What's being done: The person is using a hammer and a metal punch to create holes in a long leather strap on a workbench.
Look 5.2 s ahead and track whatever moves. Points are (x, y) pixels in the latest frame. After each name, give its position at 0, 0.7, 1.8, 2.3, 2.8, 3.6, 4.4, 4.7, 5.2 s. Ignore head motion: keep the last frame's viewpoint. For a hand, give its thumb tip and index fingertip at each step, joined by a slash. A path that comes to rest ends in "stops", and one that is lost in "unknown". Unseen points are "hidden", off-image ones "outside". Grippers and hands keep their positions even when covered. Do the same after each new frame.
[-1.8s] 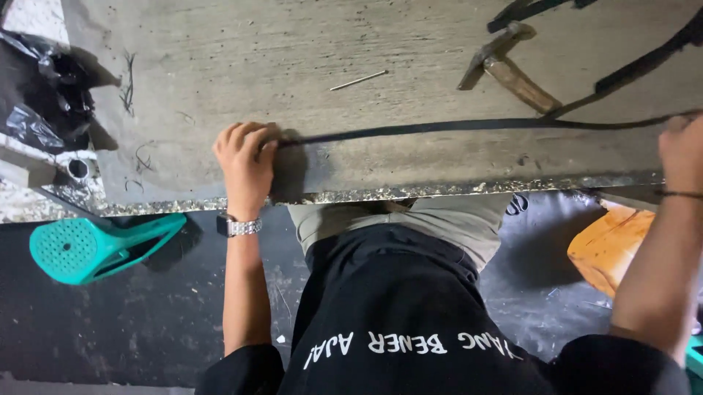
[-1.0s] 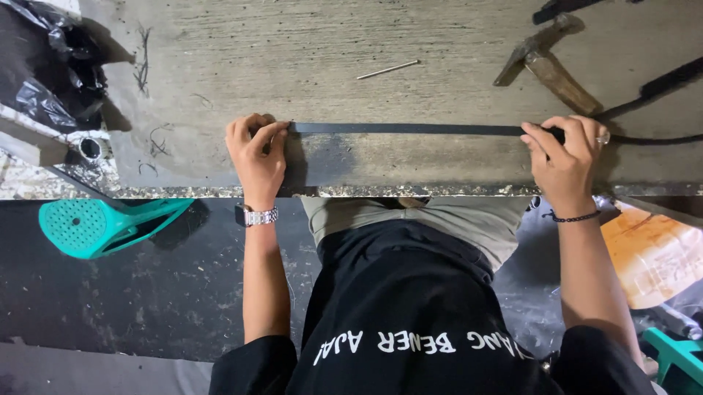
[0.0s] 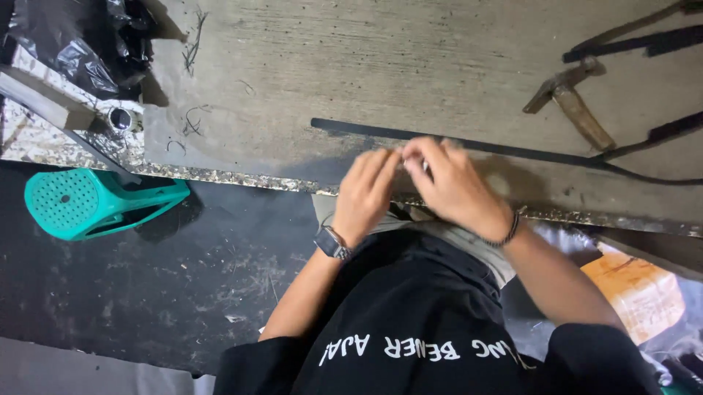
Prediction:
long black leather strap: (500, 149) (505, 148) (509, 127) (512, 122) (512, 112) (501, 153) stops
metal nail punch: (400, 157) (339, 113) (342, 110) (357, 112) (360, 112) (364, 116) (381, 123) (375, 148) (364, 189)
wooden-handled hammer: (573, 105) (573, 105) (573, 105) (573, 105) (573, 105) (573, 105) (459, 126) (409, 140) (412, 164)
left hand: (393, 169)/(402, 152) (347, 111)/(348, 114) (348, 108)/(348, 106) (362, 110)/(360, 117) (365, 112)/(367, 111) (369, 116)/(377, 120) (375, 121)/(377, 130) (374, 121)/(379, 128) (374, 119)/(383, 129)
right hand: (405, 163)/(403, 152) (422, 138)/(416, 134) (436, 131)/(438, 128) (437, 132)/(439, 128) (436, 132)/(438, 128) (466, 124)/(465, 120) (458, 151)/(471, 151) (412, 162)/(429, 150) (425, 185)/(433, 180)

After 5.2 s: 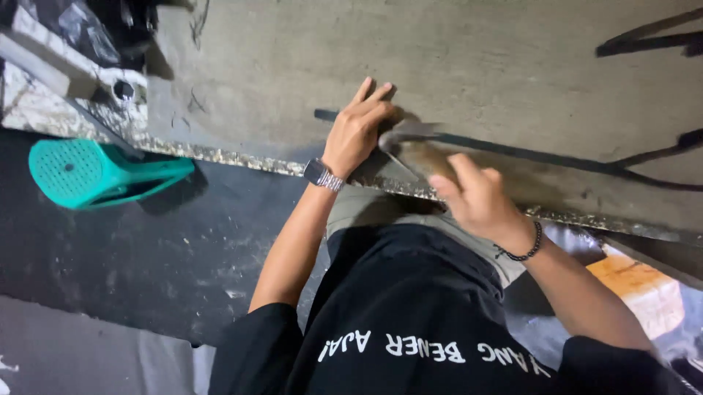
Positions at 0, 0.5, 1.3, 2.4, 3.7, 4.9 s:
metal nail punch: (374, 181) (362, 222) hidden (373, 119) hidden (340, 103)
wooden-handled hammer: (426, 157) (491, 106) (503, 112) (500, 107) (421, 142) (465, 114)
left hand: (389, 107)/(398, 118) (368, 100)/(375, 84) (360, 226)/(362, 224) (380, 120)/(382, 121) (382, 124)/(385, 132) (340, 100)/(352, 103)
right hand: (438, 179)/(446, 175) (486, 130)/(496, 143) (497, 133)/(495, 139) (495, 129)/(501, 132) (422, 167)/(438, 156) (463, 135)/(472, 145)

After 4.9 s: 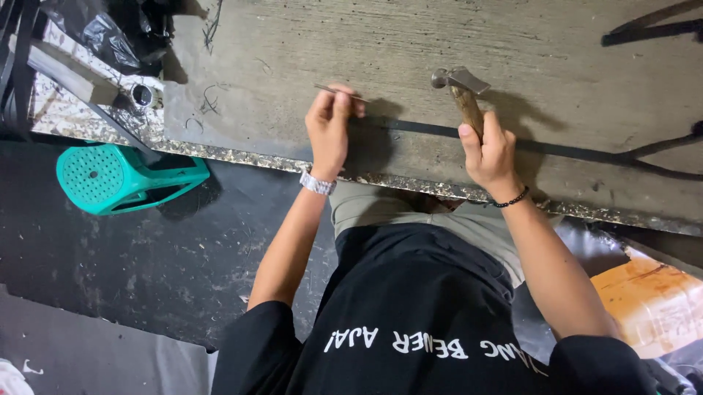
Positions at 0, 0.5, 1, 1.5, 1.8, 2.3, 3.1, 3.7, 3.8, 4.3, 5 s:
metal nail punch: (341, 93) (380, 104) (383, 108) stops
left hand: (342, 92)/(354, 95) (386, 108)/(393, 111) (388, 109)/(395, 112) (388, 109)/(396, 114) stops

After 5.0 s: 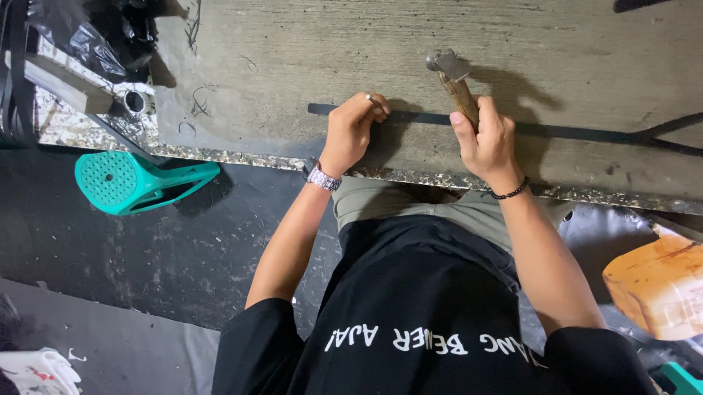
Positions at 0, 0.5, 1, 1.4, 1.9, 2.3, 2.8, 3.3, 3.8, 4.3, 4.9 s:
metal nail punch: (373, 102) (384, 107) (387, 107) (389, 107) (392, 107) (391, 107) (349, 91) (376, 95) (384, 99) (386, 100) (400, 107)
wooden-handled hammer: (458, 92) (463, 84) (419, 133) (419, 130) (479, 149) (496, 76) (462, 77) (461, 76) (459, 77) (459, 76) (469, 93)
left hand: (375, 104)/(386, 111) (379, 106)/(392, 113) (378, 109)/(387, 121) (380, 108)/(391, 113) (384, 111)/(391, 116) (386, 110)/(392, 114) (335, 82)/(348, 91) (386, 101)/(393, 102) (389, 104)/(398, 105) (390, 106)/(400, 107) (393, 111)/(401, 115)
right hand: (456, 116)/(470, 117) (463, 112)/(474, 120) (426, 161)/(444, 156) (438, 159)/(459, 159) (472, 176)/(479, 189) (494, 119)/(479, 130) (468, 105)/(459, 117) (467, 105)/(458, 116) (464, 106)/(459, 118) (463, 106)/(460, 121) (473, 130)/(474, 140)

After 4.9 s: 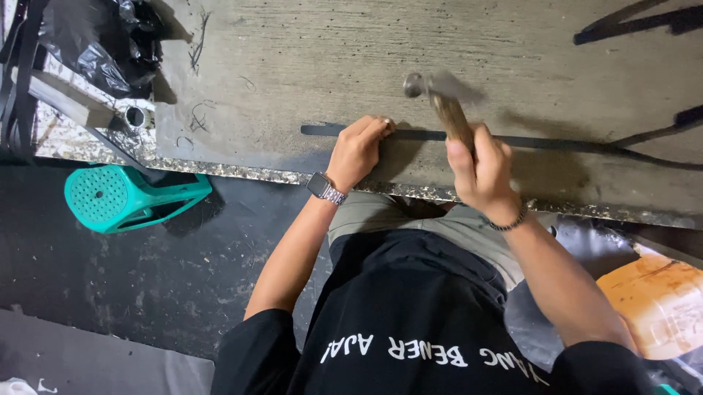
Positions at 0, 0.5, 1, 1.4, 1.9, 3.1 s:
metal nail punch: (388, 124) (391, 127) (388, 125) (349, 110) (383, 123) (380, 123)
wooden-handled hammer: (449, 111) (501, 202) (473, 90) (466, 103) stops
left hand: (381, 128)/(389, 131) (381, 130)/(387, 134) (387, 130)/(388, 132) (346, 107)/(358, 110) (395, 125)/(398, 122) (387, 123)/(396, 128)
right hand: (453, 143)/(455, 153) (431, 177)/(453, 179) (475, 121)/(471, 136) (466, 127)/(467, 141) (464, 129)/(467, 138) (463, 130)/(471, 146)

